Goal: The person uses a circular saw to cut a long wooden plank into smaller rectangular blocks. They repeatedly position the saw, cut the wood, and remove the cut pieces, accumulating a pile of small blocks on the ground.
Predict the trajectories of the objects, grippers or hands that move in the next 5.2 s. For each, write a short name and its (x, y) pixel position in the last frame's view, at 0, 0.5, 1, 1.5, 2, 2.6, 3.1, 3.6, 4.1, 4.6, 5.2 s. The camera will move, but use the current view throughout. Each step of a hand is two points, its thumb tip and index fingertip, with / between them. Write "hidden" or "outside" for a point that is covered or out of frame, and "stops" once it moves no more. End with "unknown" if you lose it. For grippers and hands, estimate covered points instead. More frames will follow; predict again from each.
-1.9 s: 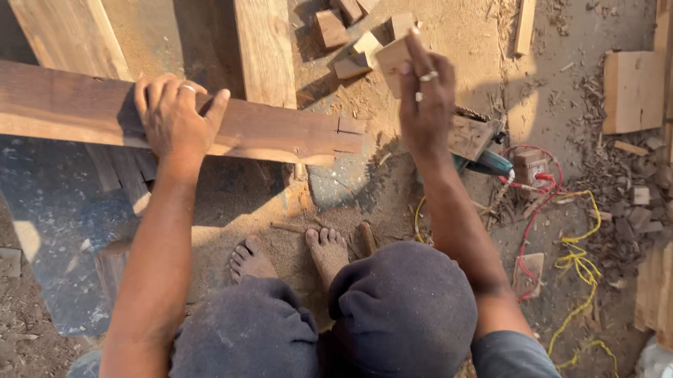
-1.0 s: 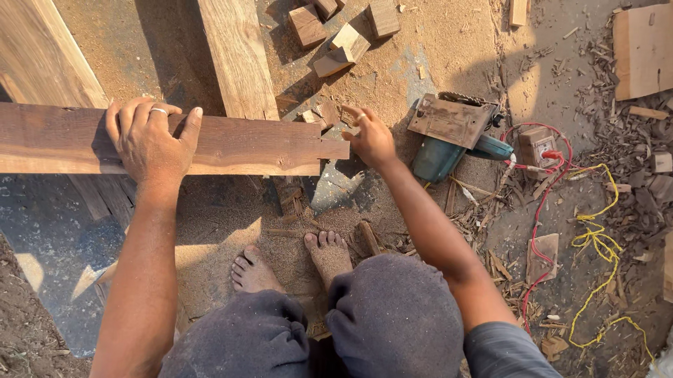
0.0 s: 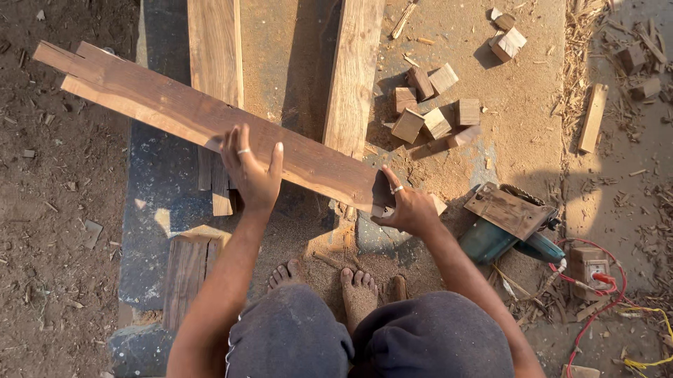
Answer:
wooden plank with a cut tenon and one dark face: (216, 126) (251, 124) (300, 84) (283, 90) (282, 78) stops
long light-brown wooden plank: (354, 71) (354, 71) (354, 71) (354, 71) (354, 71) (354, 71) (352, 68) (423, 164) (441, 267) (393, 265) (192, 128)
pale wooden block: (434, 205) (434, 205) (434, 205) (434, 205) (429, 181) (442, 136) stops
left hand: (279, 145)/(243, 125) (326, 180)/(294, 161) (315, 198)/(293, 184) (289, 192)/(267, 186) (299, 209)/(277, 192) (311, 232)/(293, 218) (301, 240)/(292, 230) (322, 158)/(311, 128) (419, 244)/(446, 243) (390, 253)/(381, 251) (238, 143)/(250, 104)
right hand: (371, 224)/(387, 163) (364, 259)/(395, 210) (357, 198)/(323, 209) (349, 195)/(349, 197) (425, 178)/(451, 163) (354, 148)/(392, 120) (323, 174)/(362, 135) (435, 291)/(422, 278) (494, 347)/(474, 337) (504, 351)/(473, 337) (381, 222)/(380, 213)

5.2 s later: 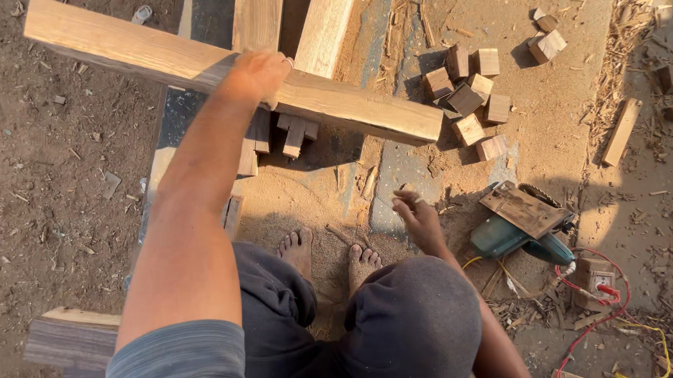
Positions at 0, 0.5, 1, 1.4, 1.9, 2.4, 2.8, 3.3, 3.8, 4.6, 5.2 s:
wooden plank with a cut tenon and one dark face: (324, 34) (316, 29) (379, 52) (383, 78) stops
long light-brown wooden plank: (240, 76) (224, 68) (240, 76) (241, 84) (241, 102) (258, 116) (264, 112) (261, 106) (253, 107) (249, 108) (247, 108)
teal circular saw: (520, 223) (520, 223) (520, 223) (520, 223) (520, 223) (521, 223) (514, 223) (496, 228) (470, 193) (463, 187) (460, 184)
left hand: (270, 108)/(286, 70) (270, 113)/(283, 61) (269, 113)/(276, 66) (275, 117)/(275, 72) (303, 139)/(308, 77) (309, 157)/(313, 98) (323, 151)/(313, 95) (331, 144)/(318, 89) (334, 149)/(319, 93) (336, 151)/(324, 90) (337, 149)/(325, 89)
right hand: (396, 203)/(396, 195) (276, 169)/(283, 149) (367, 179)/(372, 171) (381, 208)/(386, 189) (582, 269)/(597, 267) (572, 245)/(543, 241) (555, 252)/(546, 250) (532, 224)/(530, 213) (555, 171)/(505, 176) (552, 164)/(505, 167) (549, 161)/(506, 167)

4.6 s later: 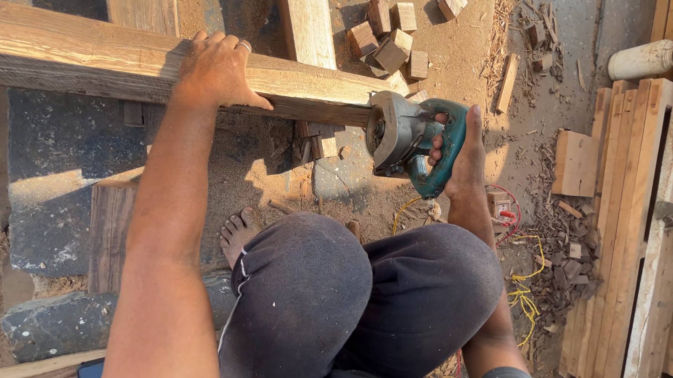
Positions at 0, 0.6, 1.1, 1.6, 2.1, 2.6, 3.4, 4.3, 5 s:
teal circular saw: (412, 140) (409, 137) (410, 130) (409, 120) (408, 112) (408, 101) (405, 79) stops
right hand: (480, 111)/(438, 119) (477, 109)/(439, 118) (477, 102)/(441, 115) (478, 91)/(443, 109) (479, 77)/(445, 98) (477, 64)/(444, 86) (438, 53)/(438, 58) (435, 48)/(437, 53) (433, 61)/(432, 65)

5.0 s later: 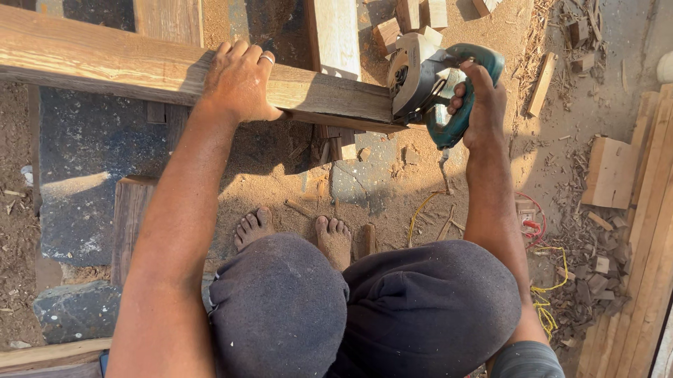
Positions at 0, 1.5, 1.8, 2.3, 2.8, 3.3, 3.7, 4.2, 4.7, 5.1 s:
long light-brown wooden plank: (173, 73) (185, 110) (190, 100) (207, 48) (198, 77) (207, 77) stops
teal circular saw: (434, 84) (437, 188) (437, 188) (449, 186) (442, 172) (442, 168) (440, 166) (438, 162) (441, 157) (442, 149)
left hand: (277, 118)/(264, 57) (283, 100)/(256, 34) (284, 140)/(293, 62) (294, 112)/(297, 36) (314, 134)/(307, 69) stops
right hand: (466, 67)/(464, 70) (469, 171)/(462, 165) (470, 171)/(462, 166) (498, 174)/(478, 171) (515, 160)/(475, 161) (517, 147)/(477, 152) (513, 147)/(474, 151) (511, 141)/(473, 147) (510, 135)/(474, 142) (512, 126)/(475, 134)

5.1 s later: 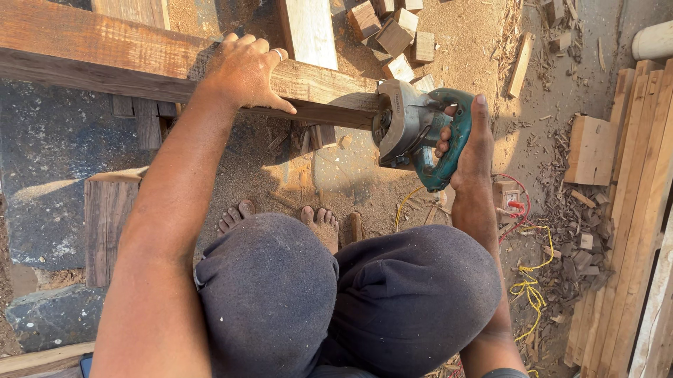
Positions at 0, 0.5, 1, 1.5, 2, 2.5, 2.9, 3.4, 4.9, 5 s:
long light-brown wooden plank: (179, 66) (179, 66) (180, 67) (182, 67) (178, 67) (172, 66) (173, 66) (168, 70) (189, 53) (189, 53)
teal circular saw: (419, 129) (422, 119) (422, 109) (422, 97) (419, 77) (415, 62) (420, 61) (423, 72) (443, 194) (443, 192)
left hand: (289, 120)/(278, 56) (290, 119)/(277, 57) (289, 118)/(279, 55) (288, 116)/(281, 53) (285, 115)/(282, 55) (288, 119)/(282, 56) (286, 119)/(282, 56) (291, 128)/(283, 65) (280, 65)/(247, 38) (281, 63)/(249, 33)
right hand: (484, 101)/(450, 113) (483, 93)/(450, 106) (482, 83)/(451, 99) (460, 73)/(450, 82) (452, 60)/(449, 66) (450, 49)/(448, 55) (452, 48)/(449, 54) (452, 57)/(450, 62) (469, 198)/(454, 199) (473, 200)/(461, 201)

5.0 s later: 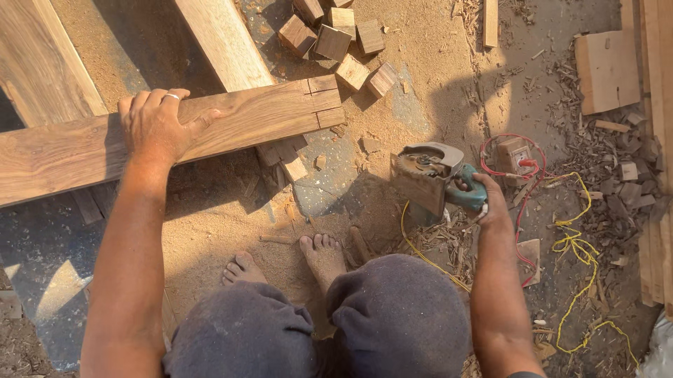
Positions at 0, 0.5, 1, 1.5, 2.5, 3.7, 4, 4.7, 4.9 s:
long light-brown wooden plank: (131, 142) (142, 150) (138, 152) (137, 150) (142, 150) (143, 148) (137, 150) (147, 150) (145, 148)
teal circular saw: (434, 182) (422, 169) stops
pale wooden block: (352, 72) (352, 72) (353, 94) (376, 50) (388, 29) (441, 94) (354, 132) (347, 174) (365, 140)
left hand: (221, 116)/(184, 97) (223, 132)/(188, 123) (223, 128)/(191, 119) (223, 125)/(191, 116) (221, 120)/(192, 118) (211, 119)/(184, 117) (205, 125)/(178, 124) (204, 121)/(182, 117) (206, 123)/(184, 119)
right hand: (476, 172)/(466, 176) (409, 80)/(416, 71) (354, 104)/(364, 84) (386, 66)/(436, 29) (396, 40)/(417, 9) (425, 133)/(469, 110) (349, 147)/(357, 129) (348, 186)/(356, 166) (382, 148)/(398, 131)

